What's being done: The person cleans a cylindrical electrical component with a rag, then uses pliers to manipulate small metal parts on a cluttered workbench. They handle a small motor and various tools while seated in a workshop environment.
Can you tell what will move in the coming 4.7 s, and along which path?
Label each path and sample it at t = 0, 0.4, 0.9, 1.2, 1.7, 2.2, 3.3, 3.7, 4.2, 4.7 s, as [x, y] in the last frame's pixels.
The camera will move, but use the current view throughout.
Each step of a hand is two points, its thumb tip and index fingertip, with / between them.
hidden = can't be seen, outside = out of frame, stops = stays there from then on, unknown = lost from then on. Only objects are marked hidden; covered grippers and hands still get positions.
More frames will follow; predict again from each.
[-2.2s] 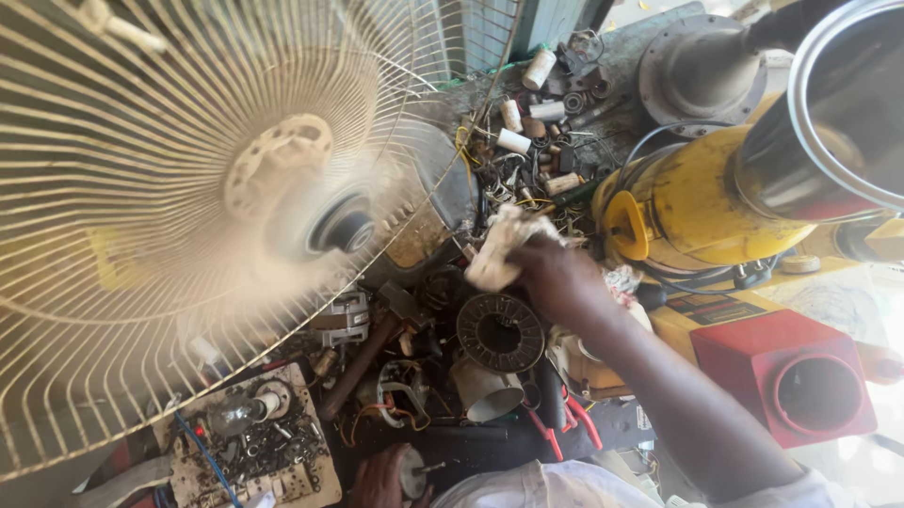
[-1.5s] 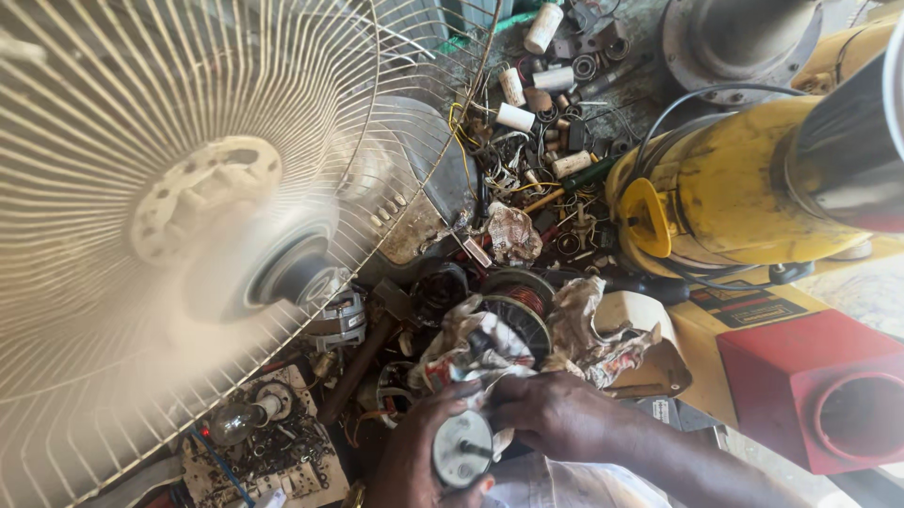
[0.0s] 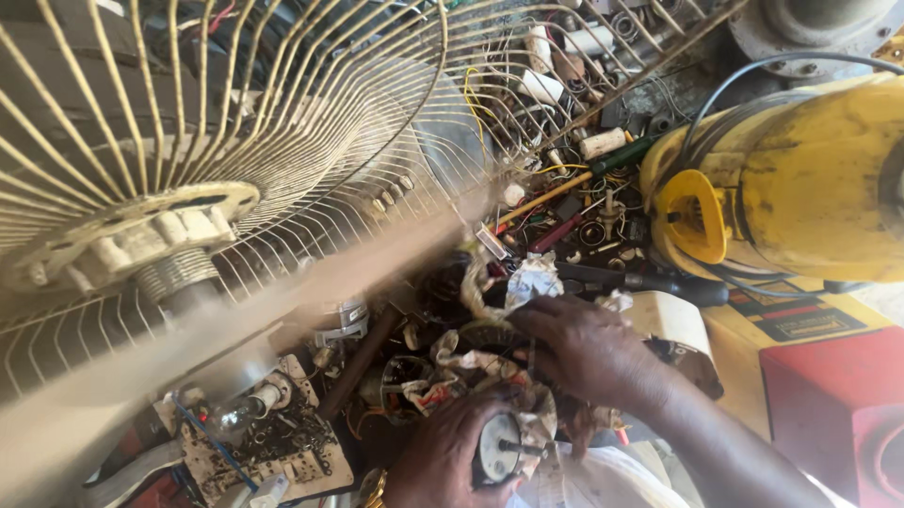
cylindrical motor rotor with shaft: [499, 446] [486, 454] [474, 457] [467, 456] [479, 484] [465, 486] [455, 478] [455, 487] [453, 465] [454, 464]
crumpled newspaper with red print: [473, 381] [470, 390] [471, 400] [459, 408] [476, 433] [461, 435] [450, 433] [452, 438] [449, 424] [450, 423]
black spool of copper wire: [494, 339] [497, 338] [493, 343] [495, 351] [504, 380] [478, 386] [460, 384] [468, 378] stops
left hand: [516, 482]/[508, 401] [498, 493]/[497, 409] [488, 495]/[484, 417] [484, 492]/[479, 419] outside/[489, 445] outside/[475, 444] outside/[459, 434] outside/[464, 443] [468, 507]/[458, 424] [469, 505]/[460, 426]
right hand: [527, 358]/[508, 315] [512, 365]/[509, 336] [511, 364]/[516, 337] [503, 356]/[498, 326] [517, 406]/[515, 368] [497, 429]/[492, 397] [475, 389]/[466, 350] [535, 309]/[539, 281] [522, 303]/[523, 271] [523, 320]/[514, 294]

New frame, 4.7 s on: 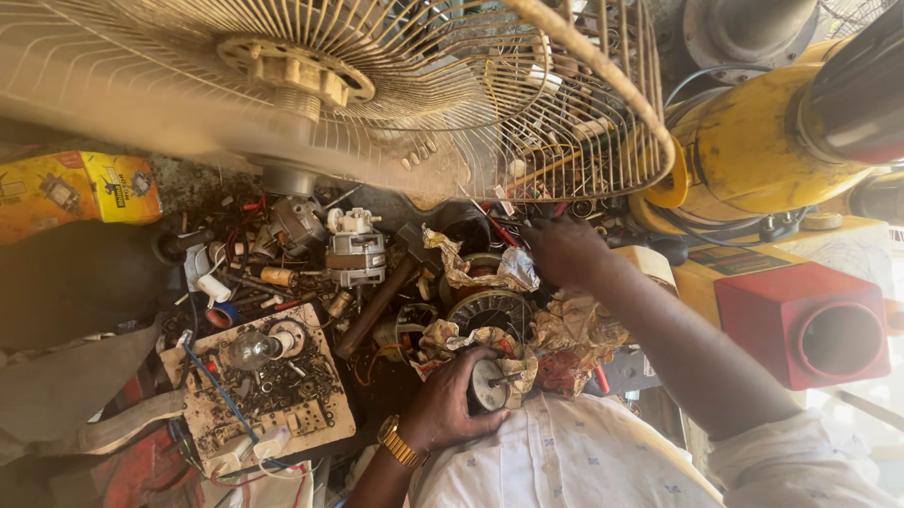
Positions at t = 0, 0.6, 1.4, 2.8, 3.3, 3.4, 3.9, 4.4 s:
cylindrical motor rotor with shaft: [487, 384] [489, 381] [492, 377] [495, 364] [531, 371] [544, 375] [532, 350] [464, 366]
crumpled newspaper with red print: [480, 349] [477, 344] [482, 339] [531, 356] [571, 345] [579, 344] [588, 330] [518, 318]
crumpled brown paper wrapper: [573, 333] [573, 333] [573, 333] [600, 340] [641, 277] stops
left hand: [506, 415]/[489, 351] [506, 412]/[490, 346] [507, 409]/[491, 342] [524, 392]/[500, 331] [563, 392]/[535, 340] [576, 376]/[545, 332] [558, 374]/[541, 320] [491, 393]/[459, 331]
right hand: [537, 253]/[526, 232] [546, 157]/[546, 144] [568, 150]/[575, 144] [553, 349]/[551, 332] [562, 67]/[571, 66] [544, 16]/outside [572, 67]/[571, 56] [566, 199]/[547, 178]

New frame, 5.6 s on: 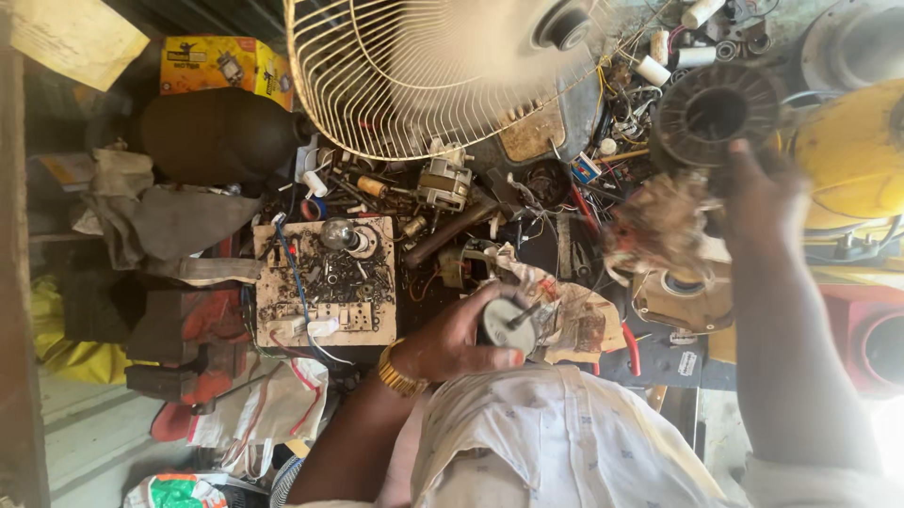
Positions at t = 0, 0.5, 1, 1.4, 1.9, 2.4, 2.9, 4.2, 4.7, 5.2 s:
cylindrical motor rotor with shaft: [507, 326] [458, 366] [175, 312] [131, 302] [362, 354] [423, 358] [475, 363] [422, 395] [411, 411] [408, 414]
crumpled newspaper with red print: [568, 313] [568, 313] [568, 313] [568, 313] [514, 326] [608, 224] [580, 222] [606, 246] stops
black spool of copper wire: [715, 119] [576, 161] [576, 161] [576, 161] [576, 161] [576, 161] [576, 161] hidden hidden hidden
crumpled brown paper wrapper: [664, 226] [579, 229] [579, 229] [579, 229] [579, 229] [579, 229] hidden hidden hidden hidden
small piece of sandpaper: hidden hidden hidden hidden hidden hidden hidden [473, 412] [475, 458] [478, 460]
left hand: [511, 362]/[523, 306] [467, 405]/[474, 329] [207, 338]/[184, 294] [170, 308]/[128, 285] [379, 382]/[368, 324] [432, 391]/[429, 338] [477, 394]/[484, 339] [425, 423]/[442, 377] [424, 421]/[426, 393] [429, 421]/[420, 399]
right hand: [736, 142]/[730, 147] [725, 235]/[743, 212] [683, 295]/[717, 260] [577, 357]/[597, 308] [545, 342]/[541, 310] [622, 213]/[618, 192] [581, 250]/[608, 192] [473, 431]/[473, 412] [477, 473]/[486, 458] [485, 467]/[484, 451]

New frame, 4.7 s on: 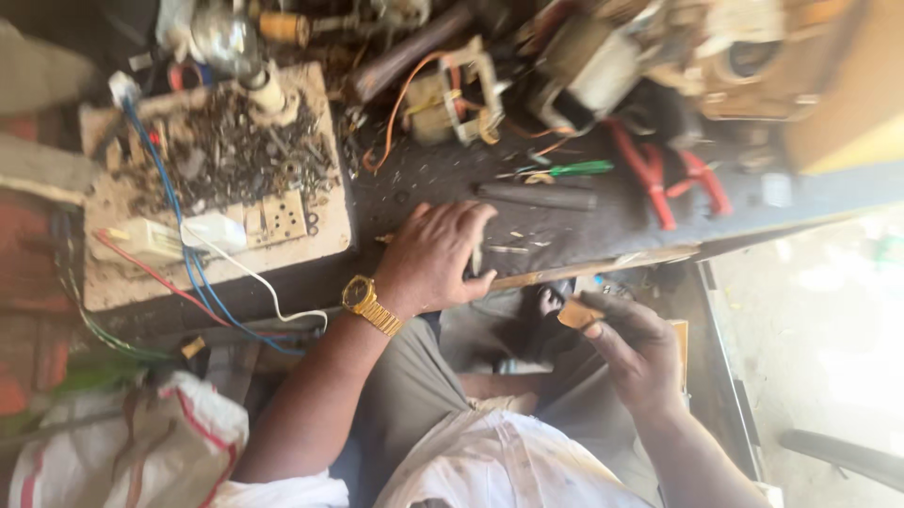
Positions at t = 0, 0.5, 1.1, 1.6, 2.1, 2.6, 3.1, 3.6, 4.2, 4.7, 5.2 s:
cylindrical motor rotor with shaft: [469, 257] [466, 262] [470, 271] [473, 267] [471, 266] [493, 243] [479, 260] [494, 275] [490, 271] [481, 282] [475, 276]
small piece of sandpaper: [579, 313] [587, 309] [544, 285] [486, 284] [502, 276] [541, 278] [525, 288] [536, 278] [505, 290] [505, 300] [511, 290]
left hand: [490, 275]/[487, 209] [498, 270]/[483, 210] [490, 285]/[493, 225] [507, 279]/[497, 218] [493, 261]/[493, 214] [510, 243]/[510, 207] [502, 242]/[497, 227] [505, 243]/[495, 229] [512, 272]/[487, 242] [495, 254]/[485, 249] [496, 273]/[484, 249]
right hand: [592, 329]/[595, 309] [604, 305]/[589, 296] [559, 289]/[550, 278] [503, 294]/[496, 287] [509, 266]/[500, 256] [532, 262]/[529, 259] [513, 258]/[529, 267] [533, 265]/[535, 247] [490, 273]/[509, 272] [490, 284]/[508, 276] [507, 273]/[510, 267]

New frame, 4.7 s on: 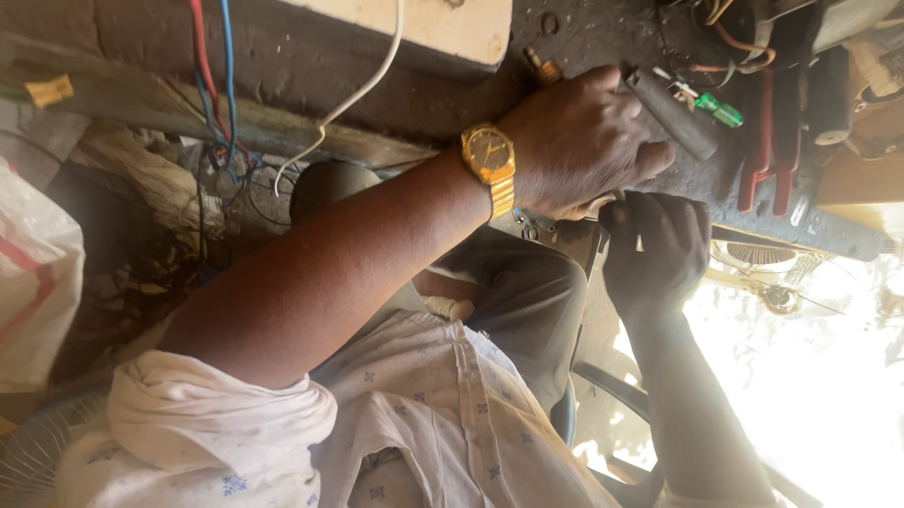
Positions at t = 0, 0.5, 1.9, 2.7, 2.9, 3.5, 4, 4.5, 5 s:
cylindrical motor rotor with shaft: [596, 183] [594, 173] [612, 176] [597, 176] [591, 187] [585, 178] [573, 172] [575, 183] [624, 152]
small piece of sandpaper: [619, 219] [614, 208] hidden [620, 209] [624, 209] [590, 215] [593, 201] [596, 208] [607, 189]
left hand: [646, 161]/[633, 148] [618, 182]/[643, 149] [583, 200]/[680, 131] [618, 189]/[662, 151] [627, 175]/[652, 151] [623, 168]/[635, 150] [611, 168]/[624, 144] [604, 170]/[618, 151] [611, 205]/[695, 125]
right hand: [625, 193]/[631, 193] [627, 188]/[626, 182] [600, 206]/[586, 195] [626, 203]/[635, 189] [626, 198]/[639, 187] [591, 190]/[576, 209] [608, 187]/[595, 195] [599, 203]/[602, 197] [601, 207]/[612, 179]

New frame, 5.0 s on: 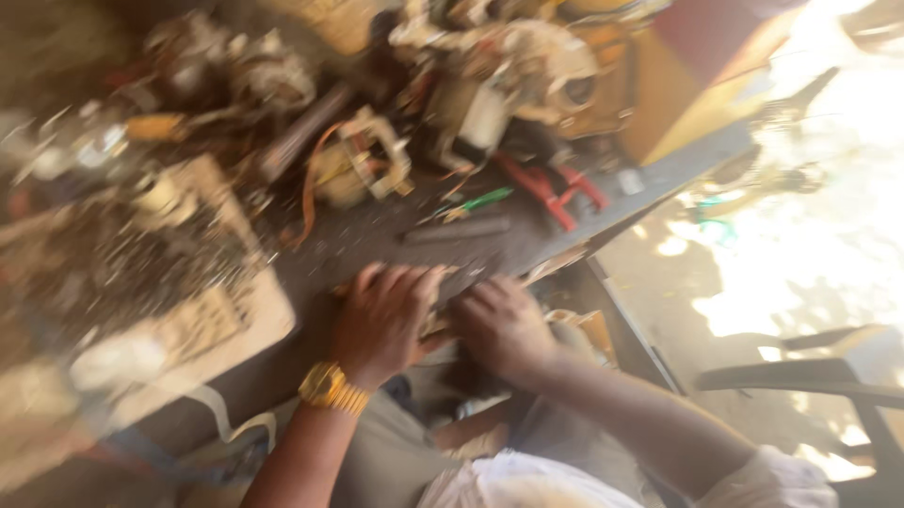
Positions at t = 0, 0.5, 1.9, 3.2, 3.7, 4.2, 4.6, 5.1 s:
cylindrical motor rotor with shaft: [424, 310] [432, 335] [419, 336] [449, 303] [452, 310] [454, 307] [452, 304] [471, 293]
small piece of sandpaper: [455, 319] [457, 336] [471, 337] [485, 306] [477, 308] [476, 315] [476, 309] [485, 300]
left hand: [455, 335]/[440, 270] [445, 303]/[440, 289] [444, 332]/[437, 296] [465, 312]/[466, 266] [461, 321]/[467, 271] [465, 319]/[472, 269] [473, 306]/[478, 267] [496, 312]/[496, 257]
right hand: [461, 332]/[452, 311] [457, 328]/[447, 317] [466, 335]/[469, 328] [481, 313]/[480, 294] [470, 318]/[472, 310] [468, 321]/[478, 309] [476, 319]/[483, 308] [487, 309]/[490, 298]

